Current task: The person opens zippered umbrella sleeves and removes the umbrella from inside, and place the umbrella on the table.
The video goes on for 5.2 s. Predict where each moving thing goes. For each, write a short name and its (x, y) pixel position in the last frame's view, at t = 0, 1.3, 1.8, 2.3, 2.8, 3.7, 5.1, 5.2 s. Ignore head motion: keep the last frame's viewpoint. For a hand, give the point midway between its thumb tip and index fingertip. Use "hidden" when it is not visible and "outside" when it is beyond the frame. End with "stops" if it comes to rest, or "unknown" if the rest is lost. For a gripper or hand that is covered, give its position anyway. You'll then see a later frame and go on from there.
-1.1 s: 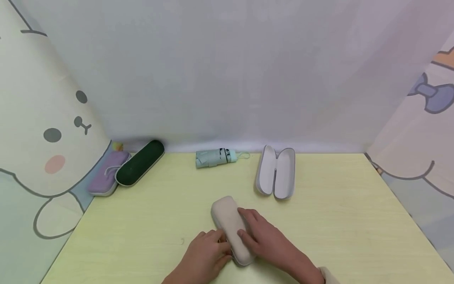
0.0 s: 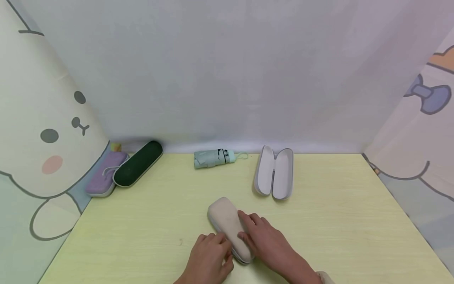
beige zippered umbrella case: (231, 230) (232, 231) (231, 231) (232, 231) (233, 227) (236, 218) stops
left hand: (227, 265) (218, 247) (212, 240) (211, 239) (213, 239) (213, 229) (205, 222) (204, 222)

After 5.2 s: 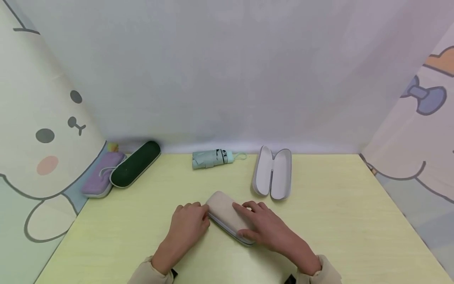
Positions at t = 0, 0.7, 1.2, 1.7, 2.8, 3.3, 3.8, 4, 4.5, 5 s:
left hand: (202, 223) (200, 221) (200, 219) (198, 217) (199, 233) (205, 243) (206, 246) (205, 246) stops

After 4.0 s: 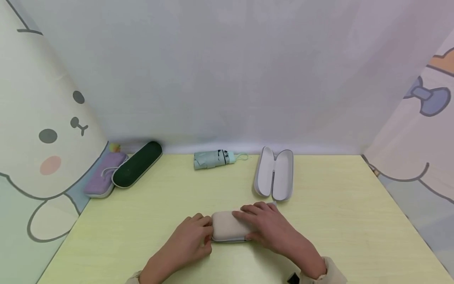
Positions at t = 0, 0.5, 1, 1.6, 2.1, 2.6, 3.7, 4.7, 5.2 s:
left hand: (206, 247) (206, 244) (205, 244) (209, 230) (208, 231) (208, 238) (212, 267) unknown
right hand: (240, 231) (240, 231) (241, 231) (240, 232) (240, 233) (240, 233) (247, 223) (240, 216) (239, 216)

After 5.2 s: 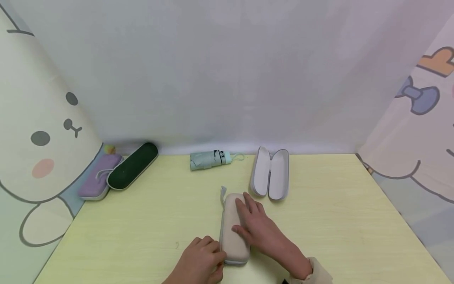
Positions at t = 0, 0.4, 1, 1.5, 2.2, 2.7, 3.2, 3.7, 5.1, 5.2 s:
right hand: (236, 216) (235, 217) (235, 218) (235, 217) (235, 217) (234, 217) (234, 217) (234, 217) (244, 202) (243, 202)

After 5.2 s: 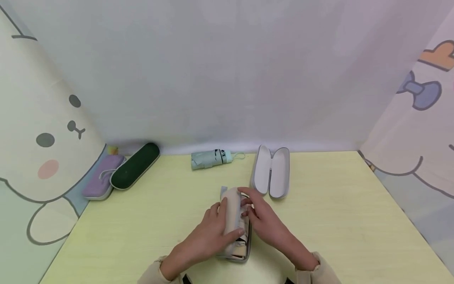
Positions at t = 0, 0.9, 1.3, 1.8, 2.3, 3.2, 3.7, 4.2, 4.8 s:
beige zippered umbrella case: (233, 226) (226, 225) (225, 224) (225, 223) (225, 220) (218, 201) (218, 189) stops
cream folded umbrella: (241, 230) (236, 229) (236, 228) (237, 227) (246, 204) (318, 164) (327, 167) (328, 172) (328, 173)
left hand: (234, 216) (218, 208) (218, 207) (213, 208) (209, 207) (200, 192) (199, 182) (190, 178) (148, 165)
right hand: (242, 201) (236, 232) (234, 231) (233, 236) (244, 212) (310, 167) (319, 171) (320, 177) (320, 178)

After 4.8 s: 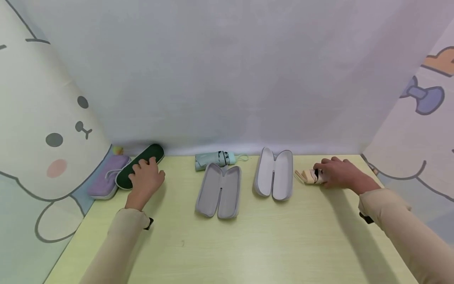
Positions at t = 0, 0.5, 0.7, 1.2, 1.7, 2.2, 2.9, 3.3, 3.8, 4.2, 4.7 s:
dark green zippered umbrella case: (140, 166) (140, 166) (140, 166) (140, 167) (142, 170) (152, 179) (186, 215) (214, 234) (236, 242) (247, 240) (251, 239)
left hand: (153, 166) (143, 160) (142, 159) (142, 160) (147, 164) (158, 174) (195, 213) (223, 237) (239, 247) (233, 245) (218, 235)
right hand: (322, 180) (322, 180) (321, 180) (318, 179) (317, 184) (309, 196) (281, 222) (264, 237) (254, 246) (261, 244) (269, 242)

